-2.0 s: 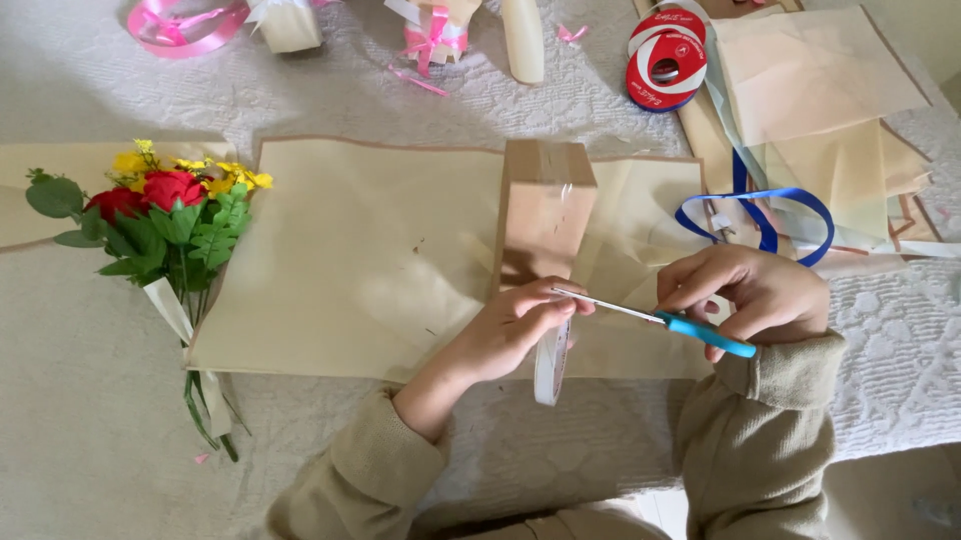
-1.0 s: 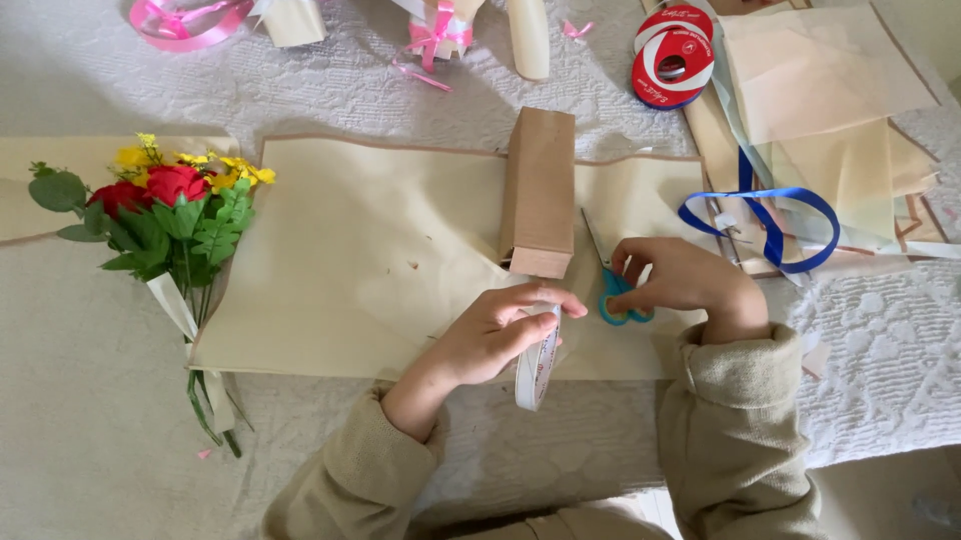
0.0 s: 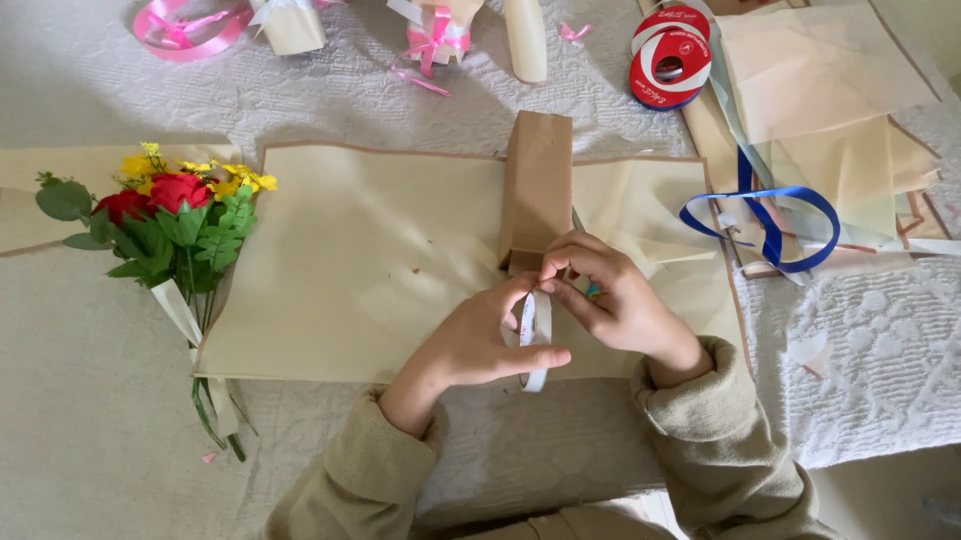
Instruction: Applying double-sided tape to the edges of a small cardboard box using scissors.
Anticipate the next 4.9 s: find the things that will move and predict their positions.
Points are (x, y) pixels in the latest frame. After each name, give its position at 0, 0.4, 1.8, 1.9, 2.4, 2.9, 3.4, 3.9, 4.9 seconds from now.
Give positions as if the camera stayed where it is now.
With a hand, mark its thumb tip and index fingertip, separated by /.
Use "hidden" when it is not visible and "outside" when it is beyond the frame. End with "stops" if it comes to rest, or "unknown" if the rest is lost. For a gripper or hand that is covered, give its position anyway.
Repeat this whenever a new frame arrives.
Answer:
small brown cardboard box: (538, 191) (538, 191) (524, 203) (523, 210) (497, 216) (493, 206) (478, 196) (511, 201) (554, 271)
white tape roll: (533, 339) (518, 334) (500, 329) (501, 329) (489, 331) (487, 323) (488, 337) (470, 339) (502, 340)
left hand: (570, 362)/(550, 289) (559, 322)/(520, 304) (532, 350)/(496, 305) (532, 354)/(496, 310) (532, 351)/(489, 307) (523, 345)/(490, 307) (522, 344)/(494, 306) (505, 338)/(483, 303) (547, 385)/(522, 319)
right hand: (546, 286)/(542, 280) (592, 267)/(589, 266) (539, 295)/(533, 285) (541, 295)/(534, 286) (539, 295)/(532, 290) (522, 305)/(521, 299) (549, 224)/(547, 195) (518, 292)/(545, 215) (538, 306)/(579, 253)

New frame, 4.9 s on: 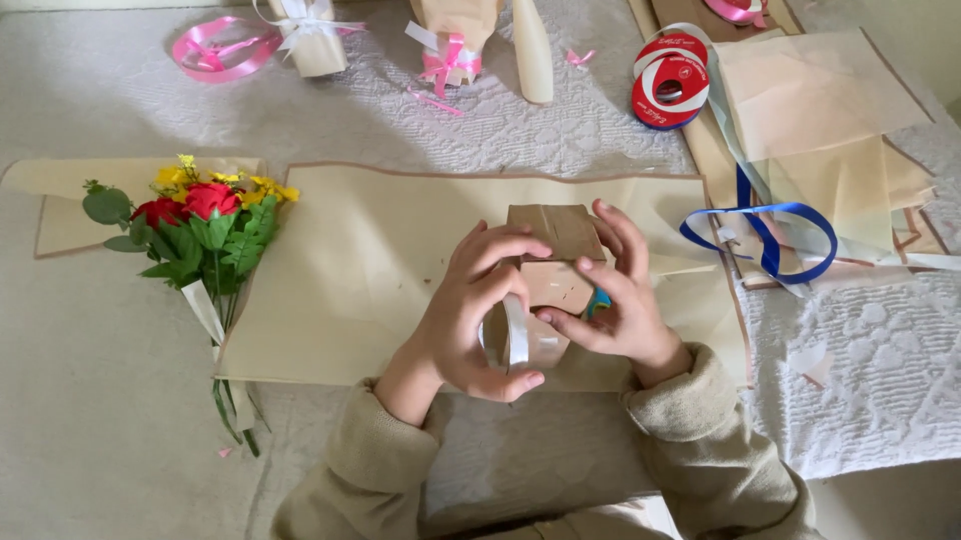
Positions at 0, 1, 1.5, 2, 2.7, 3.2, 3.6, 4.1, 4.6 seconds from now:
small brown cardboard box: (551, 270) (545, 269) (546, 271) (545, 271) (548, 272) (545, 267) (549, 268) (557, 285) (551, 293)
white tape roll: (503, 336) (518, 343) (528, 348) (531, 349) (538, 355) (532, 339) (532, 341) (568, 347) (575, 348)
left hand: (544, 378)/(521, 316) (564, 378)/(534, 317) (573, 380)/(538, 319) (578, 374)/(536, 318) (583, 379)/(537, 319) (577, 361)/(524, 311) (580, 378)/(547, 293) (593, 379)/(563, 316) (540, 345)/(558, 338)
right hand: (538, 308)/(575, 256) (566, 359)/(557, 339) (574, 344)/(560, 347) (594, 352)/(556, 347) (567, 335)/(569, 325) (581, 358)/(590, 351) (579, 370)/(581, 360) (588, 294)/(586, 285) (588, 291)/(590, 285)

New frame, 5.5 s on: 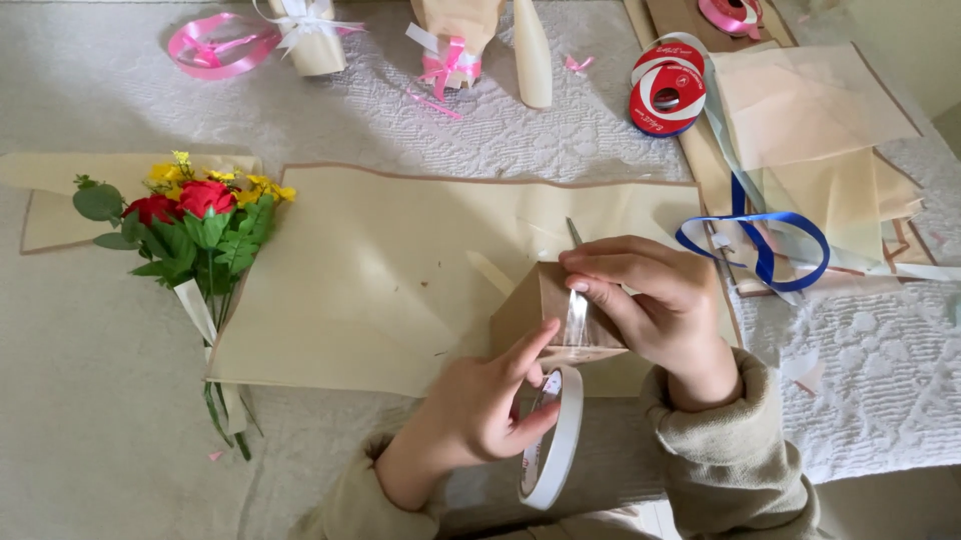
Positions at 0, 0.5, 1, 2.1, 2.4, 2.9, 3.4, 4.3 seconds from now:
small brown cardboard box: (553, 315) (561, 327) (559, 325) (559, 334) (561, 339) (559, 340) (558, 334) (549, 295)
white tape roll: (550, 436) (542, 442) (565, 457) (561, 470) (564, 467) (560, 462) (547, 456) (525, 399)
left hand: (555, 405)/(547, 326) (569, 448)/(561, 346) (566, 432)/(597, 394) (501, 449)/(583, 416) (514, 442)/(587, 407) (547, 437)/(582, 399) (535, 435)/(572, 391) (523, 393)/(547, 329)
right hand: (575, 285)/(571, 273) (586, 247)/(588, 243) (579, 244)/(579, 248) (565, 250)/(562, 246) (561, 251)/(558, 246) (544, 254)/(540, 254) (528, 285)/(526, 292) (537, 230)/(526, 233)

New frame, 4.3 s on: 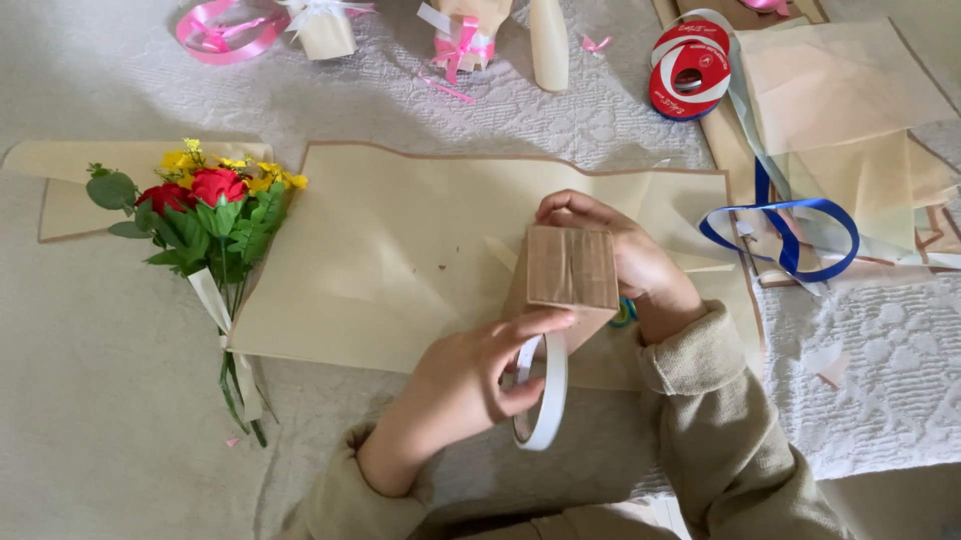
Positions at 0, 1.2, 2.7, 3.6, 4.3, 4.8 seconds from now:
small brown cardboard box: (565, 282) (561, 264) (565, 253) (574, 245) stops
white tape roll: (541, 387) (537, 334) (538, 312) (543, 306) (546, 328) (540, 329)
blue-handled scissors: (623, 307) (623, 307) (615, 283) (685, 281) (672, 311) (673, 312)
left hand: (538, 381)/(563, 317) (557, 348)/(561, 263) (554, 354)/(559, 233) (560, 335)/(552, 240) (580, 379)/(564, 267) (570, 376)/(557, 269)
right hand: (553, 216)/(541, 219) (628, 252)/(557, 215) (611, 310)/(609, 270) (723, 351)/(679, 263) (734, 364)/(657, 304) (726, 372)/(662, 302)

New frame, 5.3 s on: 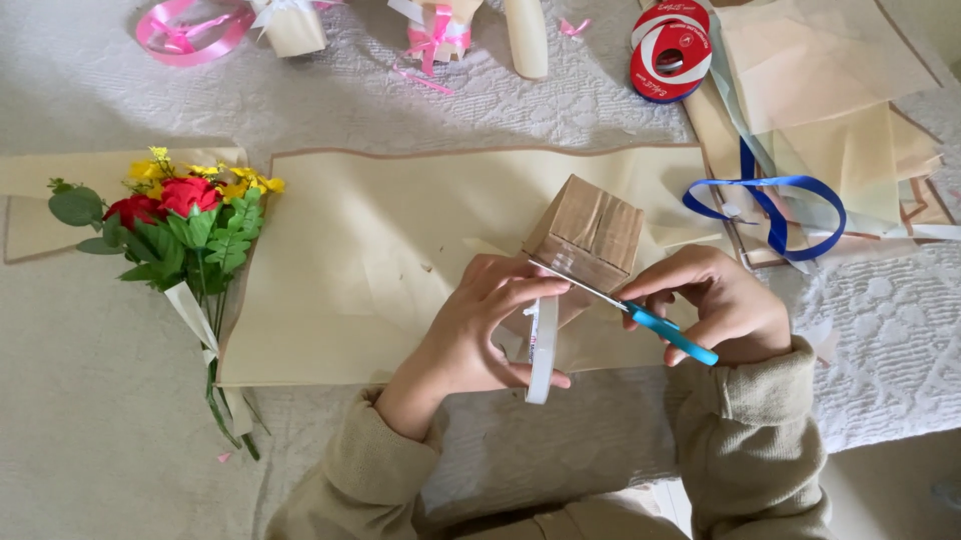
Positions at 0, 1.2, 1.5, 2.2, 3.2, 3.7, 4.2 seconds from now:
small brown cardboard box: (580, 249) (568, 202) (568, 202) (586, 236) (563, 250) (559, 243) (580, 277)
white tape roll: (542, 345) (456, 258) (450, 236) stops
blue-handled scissors: (626, 307) (625, 239) (612, 249) (620, 263) stops
left hand: (565, 390)/(559, 286) (437, 252)/(427, 228) (483, 251)/(458, 200) (538, 320)/(525, 241) (518, 320)/(511, 249) (524, 310)/(496, 234) (529, 338)/(513, 257)
right hand: (670, 369)/(618, 299) (612, 264)/(629, 237) (608, 239)/(616, 228) (638, 242)/(683, 154) (599, 246)/(616, 186) (645, 228)/(654, 158) (674, 308)/(626, 199)

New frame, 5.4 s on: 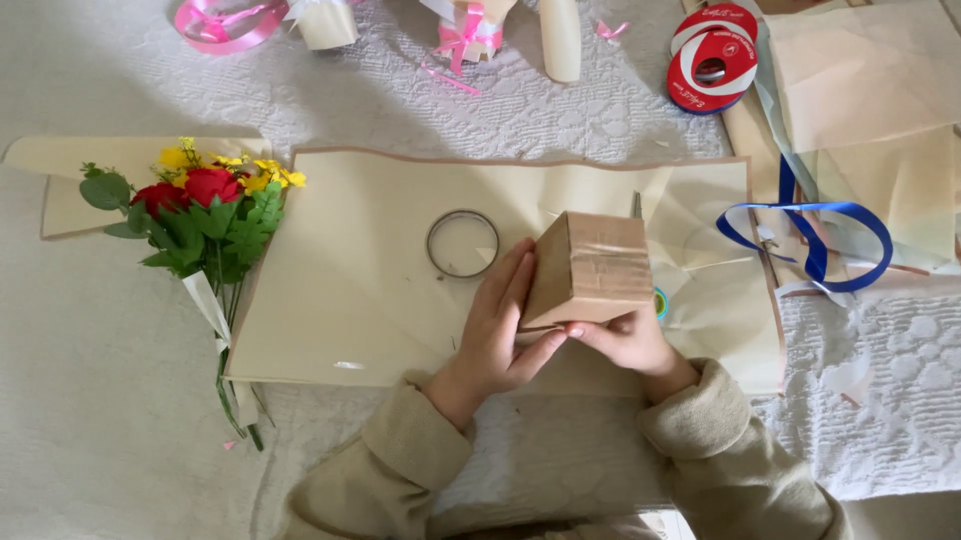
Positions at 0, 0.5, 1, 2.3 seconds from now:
small brown cardboard box: (586, 272) (608, 242) (535, 282) (591, 311)
left hand: (569, 328)/(533, 254) (546, 327)/(497, 258) (525, 326)/(464, 264) (562, 367)/(543, 267)
right hand: (572, 321)/(577, 288) (696, 238)/(641, 203) (568, 320)/(576, 245) (609, 405)/(631, 320)

